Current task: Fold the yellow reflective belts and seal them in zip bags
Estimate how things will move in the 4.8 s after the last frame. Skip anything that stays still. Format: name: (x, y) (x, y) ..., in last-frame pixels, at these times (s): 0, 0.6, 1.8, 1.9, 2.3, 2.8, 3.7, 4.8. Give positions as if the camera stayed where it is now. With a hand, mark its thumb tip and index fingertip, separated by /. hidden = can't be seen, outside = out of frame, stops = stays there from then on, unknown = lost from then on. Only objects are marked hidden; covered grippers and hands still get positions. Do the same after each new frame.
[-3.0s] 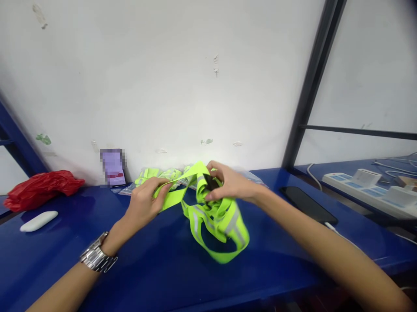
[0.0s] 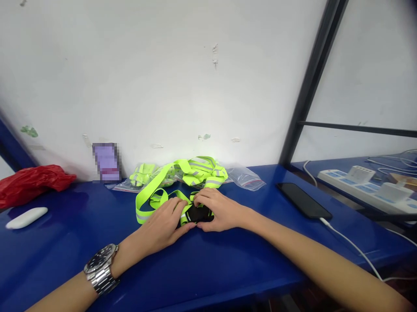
left hand: (194, 225)/(192, 207) (194, 230)/(193, 203) (188, 216)/(184, 193) (186, 213)/(181, 191) (187, 218)/(183, 192) (187, 221)/(186, 193) (191, 217)/(190, 191) (187, 194)/(190, 193)
right hand: (201, 227)/(197, 211) (203, 229)/(197, 221) (210, 213)/(201, 191) (214, 207)/(205, 187) (213, 212)/(204, 191) (213, 213)/(200, 188) (207, 215)/(196, 183) (206, 207)/(204, 192)

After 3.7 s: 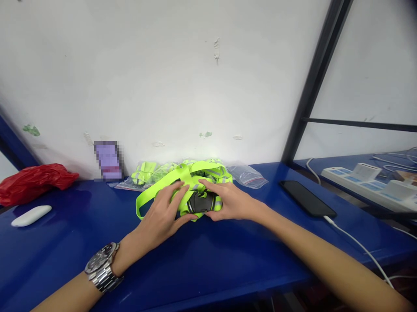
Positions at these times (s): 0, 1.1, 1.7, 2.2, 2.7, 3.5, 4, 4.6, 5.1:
yellow reflective belt with black buckle: (191, 184) (190, 182) (190, 185) (193, 185) (193, 187) (189, 188) (189, 190) (188, 192) (191, 195)
left hand: (193, 215)/(191, 189) (189, 192)/(191, 191) (189, 177)/(186, 175) (197, 185)/(188, 175) (200, 190)/(193, 183) (194, 196)/(196, 192) (211, 203)/(207, 189) (203, 202)/(203, 190) (202, 212)/(203, 211)
right hand: (209, 213)/(197, 181) (208, 205)/(206, 191) (188, 235)/(193, 241) (210, 182)/(209, 175) (209, 185)/(212, 176) (191, 231)/(192, 207) (187, 244)/(186, 205) (194, 240)/(192, 215) (206, 218)/(217, 214)

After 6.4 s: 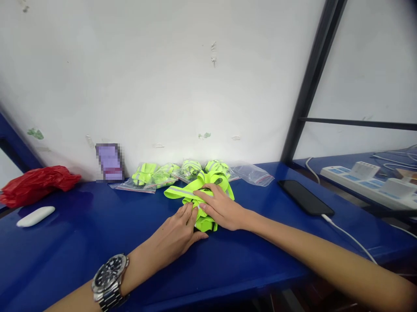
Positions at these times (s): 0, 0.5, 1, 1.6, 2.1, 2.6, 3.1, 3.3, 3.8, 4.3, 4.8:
yellow reflective belt with black buckle: (201, 198) (202, 194) (202, 196) (201, 200) (201, 200) (199, 200) (199, 198) (198, 200) (195, 209) (195, 207) (197, 202)
left hand: (206, 236)/(199, 212) (186, 223)/(193, 223) (195, 215)/(193, 221) (192, 214)/(186, 213) (193, 201)/(187, 205) (181, 210)/(184, 206) (194, 225)/(194, 212) (191, 216)/(189, 220) (191, 207)/(182, 213) (192, 196)/(190, 201) (201, 216)/(196, 211)
right hand: (203, 206)/(195, 193) (202, 225)/(197, 201) (206, 209)/(213, 217) (202, 211)/(200, 209) (199, 228)/(200, 210) (200, 229)/(200, 207) (201, 220)/(204, 210) (201, 216)/(208, 215) (199, 200)/(202, 202) (201, 196)/(205, 201) (199, 203)/(202, 201)

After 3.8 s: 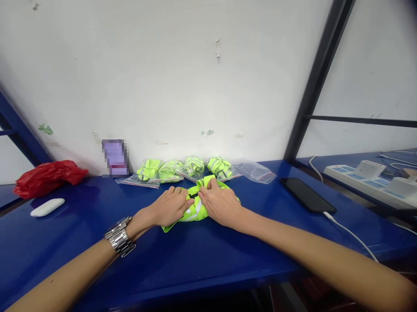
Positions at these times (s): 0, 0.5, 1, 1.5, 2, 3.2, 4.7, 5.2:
yellow reflective belt with black buckle: (197, 203) (198, 201) (200, 196) (200, 204) (196, 205) (192, 201) (191, 180) (195, 184)
left hand: (193, 200)/(185, 206) (194, 190)/(193, 195) (203, 210)/(199, 204) (192, 208)/(193, 213) (189, 197)/(193, 196) (190, 185)/(191, 190) (189, 187)/(185, 170) (193, 177)/(190, 165)
right hand: (201, 194)/(204, 196) (203, 190)/(207, 195) (201, 197)/(204, 195) (201, 210)/(206, 208) (196, 199)/(201, 194) (194, 201)/(197, 183) (190, 197)/(199, 176) (188, 196)/(202, 174)

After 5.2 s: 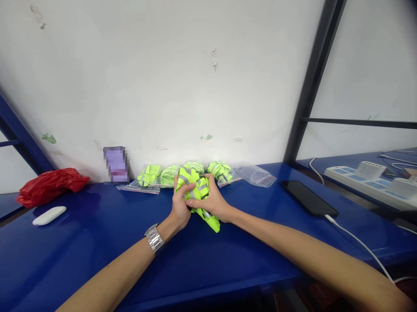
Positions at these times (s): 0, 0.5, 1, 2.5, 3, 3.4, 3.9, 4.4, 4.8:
yellow reflective belt with black buckle: (195, 190) (196, 184) (198, 199) (206, 191) (198, 190) (190, 180) (201, 181) (205, 185) (202, 186)
left hand: (193, 183)/(190, 171) (191, 176)/(189, 166) (204, 209)/(206, 179) (213, 201)/(208, 179) (205, 192)/(201, 182) (197, 177)/(192, 175) (205, 181)/(201, 178) (207, 187)/(206, 185) (207, 191)/(202, 185)
right hand: (188, 203)/(201, 179) (193, 198)/(204, 175) (210, 208)/(195, 187) (218, 173)/(212, 173) (204, 180)/(206, 173) (188, 204)/(204, 168) (197, 194)/(217, 160) (202, 188)/(202, 175) (206, 187)/(196, 180)

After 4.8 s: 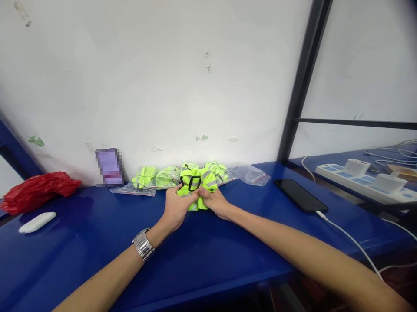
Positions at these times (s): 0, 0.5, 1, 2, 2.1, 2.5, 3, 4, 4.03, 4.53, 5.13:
yellow reflective belt with black buckle: (197, 186) (188, 184) (196, 186) (197, 185) (198, 187) (201, 188) (201, 190) (198, 198) (198, 199) (198, 203) (192, 198)
left hand: (201, 192)/(197, 185) (190, 181)/(186, 178) (198, 191)/(197, 184) (188, 197)/(196, 175) (189, 198)/(199, 178) (195, 197)/(187, 172) (200, 200)/(193, 178) (191, 181)/(194, 185) (188, 180)/(196, 186) (183, 180)/(193, 185) (178, 175)/(189, 187)
right hand: (200, 187)/(191, 181) (205, 209)/(191, 179) (194, 196)/(194, 183) (198, 187)/(197, 175) (197, 190)/(196, 176) (199, 183)/(198, 176) (198, 184)/(200, 175) (195, 200)/(196, 182) (195, 200)/(196, 182) (190, 211)/(190, 188) (186, 199)/(199, 177)

